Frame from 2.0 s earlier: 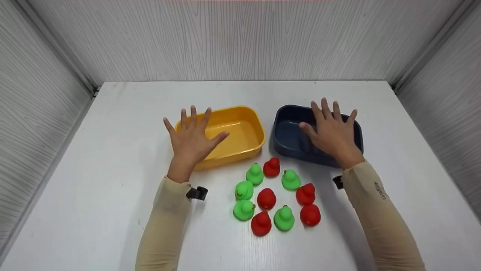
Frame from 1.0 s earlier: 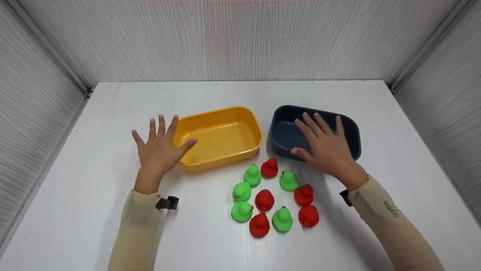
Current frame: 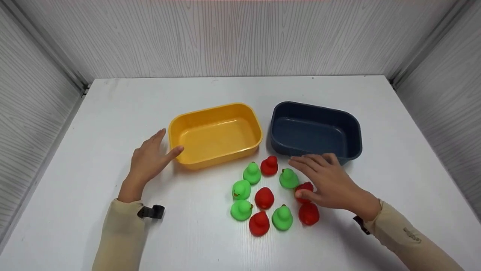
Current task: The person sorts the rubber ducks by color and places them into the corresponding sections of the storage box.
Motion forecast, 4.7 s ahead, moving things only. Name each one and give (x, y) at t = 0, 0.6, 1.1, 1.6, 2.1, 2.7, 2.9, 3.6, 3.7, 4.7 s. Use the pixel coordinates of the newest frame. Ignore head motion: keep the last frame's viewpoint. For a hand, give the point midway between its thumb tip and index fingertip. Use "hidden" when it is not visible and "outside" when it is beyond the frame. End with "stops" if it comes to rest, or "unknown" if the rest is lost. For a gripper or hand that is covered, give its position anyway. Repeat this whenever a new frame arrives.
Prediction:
green rubber duck: (283, 218) (283, 218) (283, 218) (282, 217) (286, 207) (280, 178) (274, 171) (249, 147) (246, 146) (210, 140)
left hand: (170, 134) (172, 140) stops
right hand: (288, 174) (283, 198) (281, 205) (282, 207) (285, 198) (280, 171) (274, 163) (249, 137) (246, 136) (210, 131)

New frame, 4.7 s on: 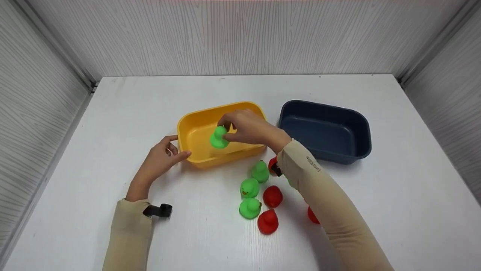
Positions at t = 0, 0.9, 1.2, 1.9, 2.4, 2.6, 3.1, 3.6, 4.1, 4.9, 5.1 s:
green rubber duck: (219, 138) (219, 145) (221, 147) stops
right hand: (219, 129) (218, 137) (220, 140) (218, 143) (217, 143) (216, 143) (219, 133) (226, 134) (247, 139) (290, 154) (296, 158)

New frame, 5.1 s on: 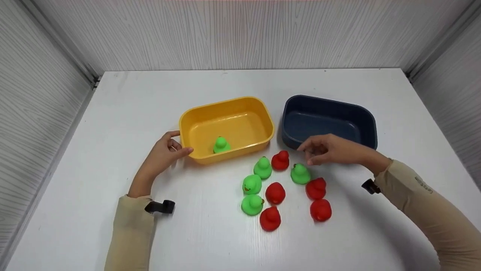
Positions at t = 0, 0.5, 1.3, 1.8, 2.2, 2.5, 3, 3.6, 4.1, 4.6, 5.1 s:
green rubber duck: (301, 174) (301, 174) (301, 174) (301, 171) (300, 164) (298, 148) (289, 125) (272, 113) (260, 111) (250, 124) (246, 130)
right hand: (299, 155) (299, 166) (297, 169) (299, 166) (298, 158) (297, 142) (288, 119) (271, 106) (258, 105) (248, 117) (243, 123)

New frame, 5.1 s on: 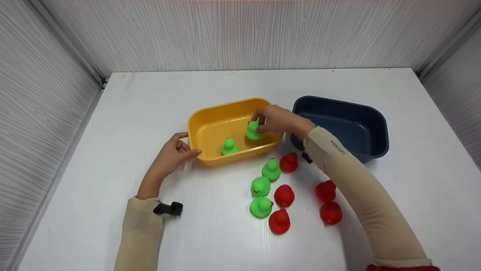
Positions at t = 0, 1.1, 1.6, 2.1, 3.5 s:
green rubber duck: (254, 131) (245, 136) stops
right hand: (251, 124) (241, 130) (241, 128) (240, 127) (255, 110)

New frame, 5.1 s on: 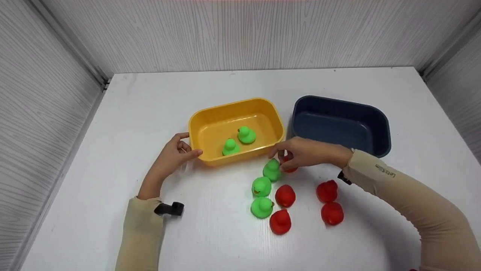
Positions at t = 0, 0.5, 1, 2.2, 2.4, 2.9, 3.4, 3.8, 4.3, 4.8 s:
green rubber duck: (272, 171) (272, 171) (272, 170) (268, 154) (270, 142) (269, 122) (264, 123) (264, 130) (262, 138) (262, 140)
right hand: (271, 162) (270, 162) (269, 164) (268, 146) (268, 136) (268, 115) (263, 117) (261, 124) (261, 132) (261, 135)

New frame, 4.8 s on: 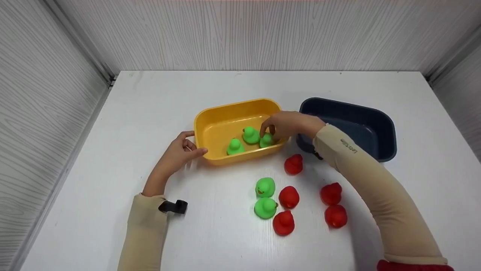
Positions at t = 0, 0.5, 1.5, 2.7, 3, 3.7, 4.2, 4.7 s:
green rubber duck: (265, 187) (265, 187) (265, 187) (265, 187) (265, 187) (264, 188) (265, 183) (260, 165)
right hand: (265, 135) (264, 135) (262, 133) (263, 171) (259, 180) (261, 185) (262, 180) (257, 161)

